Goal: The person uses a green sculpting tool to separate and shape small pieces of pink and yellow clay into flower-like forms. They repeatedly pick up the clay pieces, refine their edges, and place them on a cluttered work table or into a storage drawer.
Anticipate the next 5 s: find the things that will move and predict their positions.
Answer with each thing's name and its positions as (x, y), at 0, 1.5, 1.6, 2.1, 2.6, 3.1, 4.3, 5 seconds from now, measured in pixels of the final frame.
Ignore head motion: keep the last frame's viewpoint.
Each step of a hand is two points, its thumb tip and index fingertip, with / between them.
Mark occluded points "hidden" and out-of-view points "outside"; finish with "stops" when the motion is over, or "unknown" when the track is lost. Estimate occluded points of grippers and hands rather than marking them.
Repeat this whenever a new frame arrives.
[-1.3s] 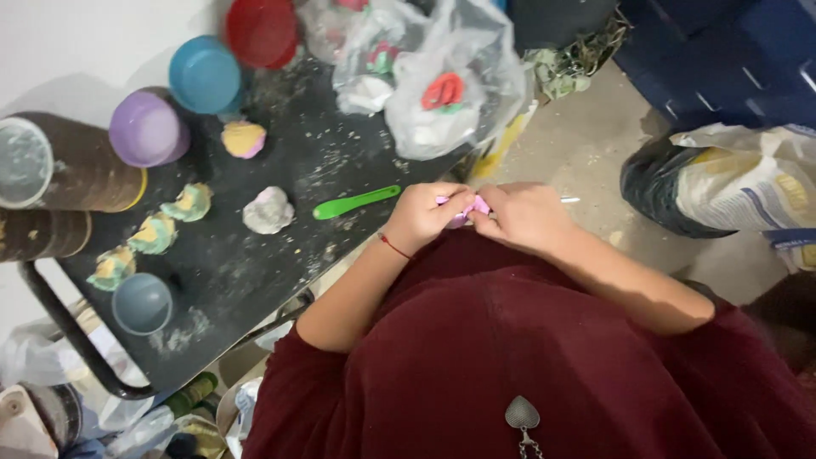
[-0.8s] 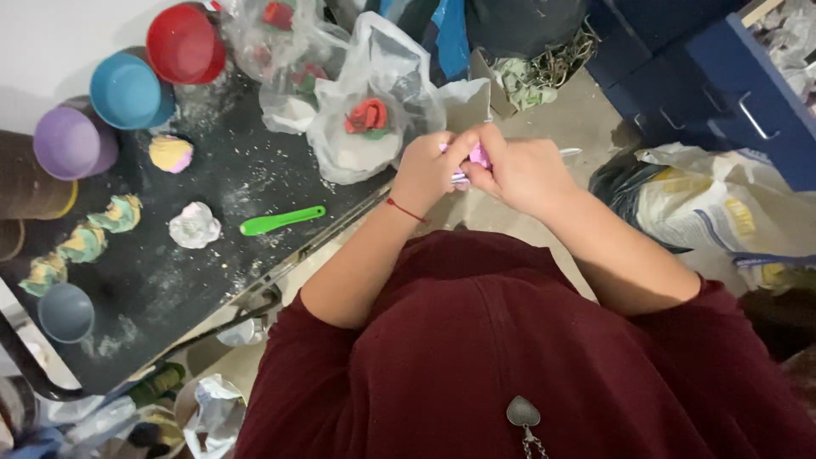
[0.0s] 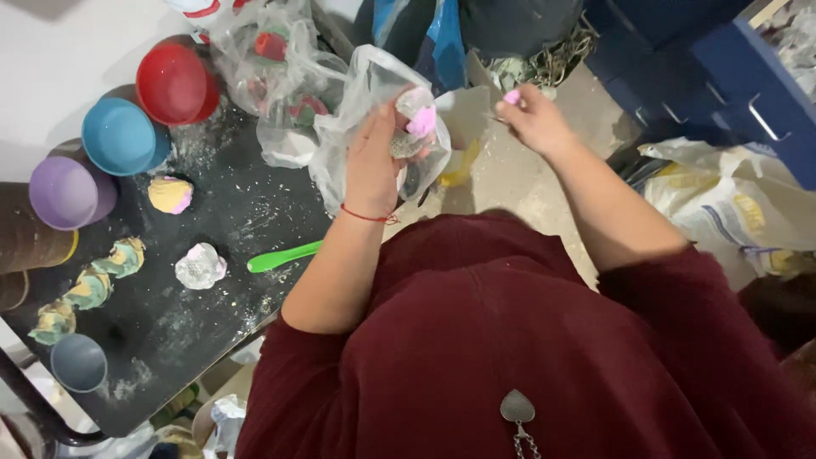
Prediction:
thin metal sculpting knife: (502, 121) (619, 22) (618, 29) (588, 64) (531, 81) (529, 49) (530, 21) (542, 53)
perforated metal dental tray: (412, 124) (516, 66) (515, 72) (514, 77) (475, 57) (485, 56) (490, 45) (500, 45)
left hand: (387, 104)/(413, 91) (518, 52)/(525, 55) (513, 57)/(520, 63) (511, 55)/(514, 58) (460, 33)/(472, 58) (482, 41)/(493, 40) (502, 43)/(495, 49) (497, 49)/(496, 36)
right hand: (496, 103)/(508, 105) (546, 63)/(571, 61) (544, 66)/(569, 76) (518, 100)/(560, 93) (477, 95)/(535, 86) (500, 69)/(519, 49) (506, 36)/(525, 49) (523, 50)/(537, 63)

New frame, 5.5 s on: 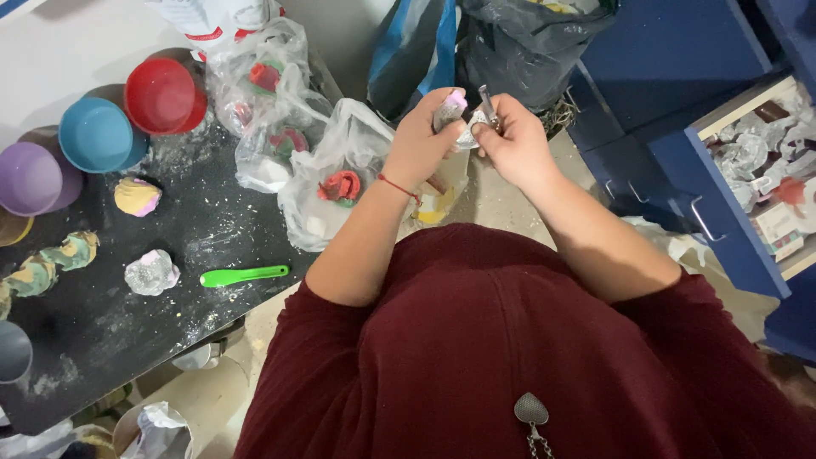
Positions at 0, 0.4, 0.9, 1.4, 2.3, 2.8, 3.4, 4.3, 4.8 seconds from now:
thin metal sculpting knife: (491, 112) (499, 101) (505, 121) (479, 111) (488, 147) (494, 129) (515, 134) (526, 160) (529, 187)
perforated metal dental tray: (462, 122) (469, 131) (440, 123) (428, 125) (455, 110) (468, 111) (483, 135) (484, 135) (684, 176)
left hand: (459, 126)/(463, 95) (473, 127)/(470, 106) (445, 130)/(441, 102) (439, 113)/(448, 114) (442, 86)/(456, 100) (462, 79)/(479, 80) (486, 144)/(493, 146) (476, 157)/(466, 137) (458, 201)/(467, 194)
right hand: (481, 129)/(480, 125) (463, 122)/(476, 103) (485, 116)/(482, 115) (484, 120)/(479, 117) (472, 145)/(496, 175) (462, 158)/(502, 143) (495, 113)/(490, 126) (503, 157)/(507, 153) (687, 179)/(660, 188)

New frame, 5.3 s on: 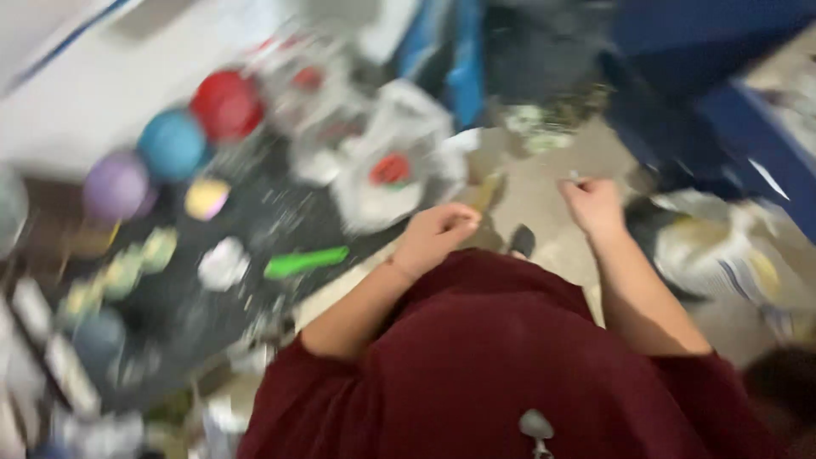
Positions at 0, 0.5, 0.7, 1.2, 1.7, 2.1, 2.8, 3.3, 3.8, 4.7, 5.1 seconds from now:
thin metal sculpting knife: (576, 180) (483, 224) (460, 263) (340, 223) (294, 215) (307, 222) (307, 222) (307, 222) (307, 222) (302, 221) (272, 221)
yellow plaster dental cast: (205, 198) (205, 198) (205, 198) (205, 198) (205, 198) (233, 193) (249, 285) (190, 321) (172, 333) (166, 317) (147, 341)
metal tray with pink dental impression: (217, 205) (217, 205) (217, 205) (217, 205) (217, 205) (238, 199) (259, 286) (191, 314) (170, 325) (159, 316) (134, 340)
left hand: (476, 223)/(478, 215) (366, 304)/(371, 293) (354, 339)/(352, 329) (264, 344)/(265, 333) (186, 244)/(188, 236) (222, 202)/(239, 181) (265, 296)/(259, 250) (225, 327)/(169, 296) (207, 337)/(161, 298) (153, 332)/(152, 291) (116, 330)/(140, 311)
right hand: (567, 182)/(573, 199) (475, 245)/(475, 230) (465, 289)/(460, 271) (339, 241)/(337, 231) (289, 239)/(269, 224) (312, 279)/(302, 269) (262, 292)/(250, 269) (192, 330)/(187, 306) (166, 341)/(156, 319) (318, 234)/(307, 208) (290, 241)/(284, 221)

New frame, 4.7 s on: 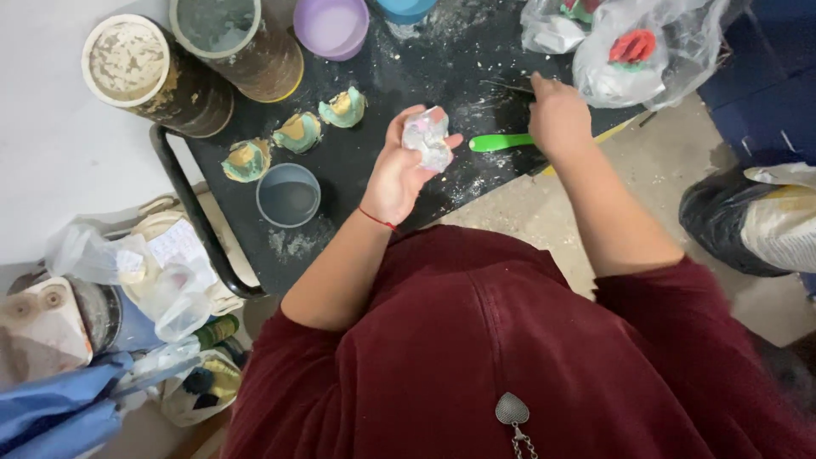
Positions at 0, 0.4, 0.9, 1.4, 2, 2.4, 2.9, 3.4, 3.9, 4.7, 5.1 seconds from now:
thin metal sculpting knife: (523, 89) (517, 74) (466, 148) (469, 169) (479, 190) (481, 194) (511, 147) (478, 159) (476, 152) (455, 146) (468, 149)
yellow plaster dental cast: (430, 145) (424, 161) (429, 183) (426, 190) (438, 212) (436, 218) (410, 158) (415, 148) (419, 149) (402, 143) (413, 149)
metal tray with pink dental impression: (428, 140) (417, 155) (414, 167) (417, 177) (424, 196) (424, 199) (399, 148) (410, 131) (418, 136) (399, 132) (410, 139)
left hand: (423, 156)/(423, 112) (407, 138)/(429, 124) (410, 150)/(432, 127) (428, 161)/(432, 137) (444, 186)/(449, 159) (433, 193)/(454, 166) (397, 128)/(405, 108) (396, 131)/(408, 107) (436, 150)/(417, 118) (428, 137)/(397, 121) (439, 151)/(410, 129)
right hand: (535, 108)/(536, 73) (530, 99)/(528, 76) (477, 153)/(470, 145) (479, 173)/(479, 164) (481, 192)/(495, 192) (472, 191)/(483, 202) (512, 157)/(542, 168) (484, 163)/(472, 154) (484, 160)/(479, 146) (455, 149)/(462, 133) (473, 147)/(479, 143)

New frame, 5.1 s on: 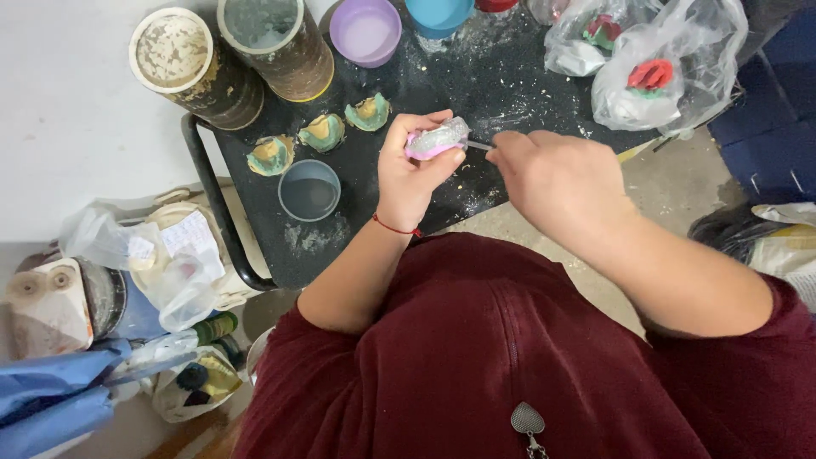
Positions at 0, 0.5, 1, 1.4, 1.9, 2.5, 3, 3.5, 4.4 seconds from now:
thin metal sculpting knife: (495, 149) (501, 154) (500, 147) (506, 141) (512, 144) (523, 176) (625, 72) (577, 80) (520, 130)
yellow plaster dental cast: (439, 149) (442, 153) (441, 151) (444, 156) (450, 160) (457, 170) (464, 178) (463, 177) (468, 146)
metal tray with pink dental impression: (437, 139) (434, 136) (440, 142) (442, 147) (452, 149) (463, 162) (547, 105) (528, 107) hidden
thin pink strip of impression material: hidden hidden hidden hidden hidden hidden (475, 195) (487, 182) (492, 144)
left hand: (465, 152)/(437, 130) (430, 141)/(427, 125) (461, 153)/(433, 131) (468, 164)/(440, 137) (466, 170)/(446, 120) (490, 191)/(465, 134) (483, 213)/(478, 154) (482, 217)/(469, 150) (496, 204)/(460, 106)
right hand: (501, 147)/(505, 145) (507, 158)/(506, 146) (506, 150)/(511, 140) (521, 133)/(534, 155) (482, 173)/(514, 161) (487, 171)/(512, 180) (596, 85)/(597, 85) (553, 96)/(559, 95) (474, 151)/(510, 133)

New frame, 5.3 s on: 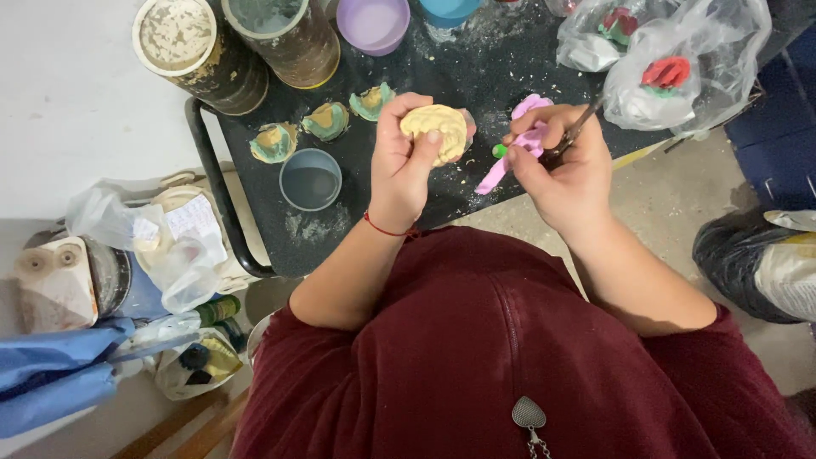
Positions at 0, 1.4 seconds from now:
thin metal sculpting knife: (574, 128) (732, 294)
yellow plaster dental cast: (435, 133) (659, 195)
thin pink strip of impression material: (495, 175) (684, 304)
left hand: (437, 132)/(432, 106) (667, 200)/(676, 168)
right hand: (512, 148)/(552, 144) (696, 293)/(721, 295)

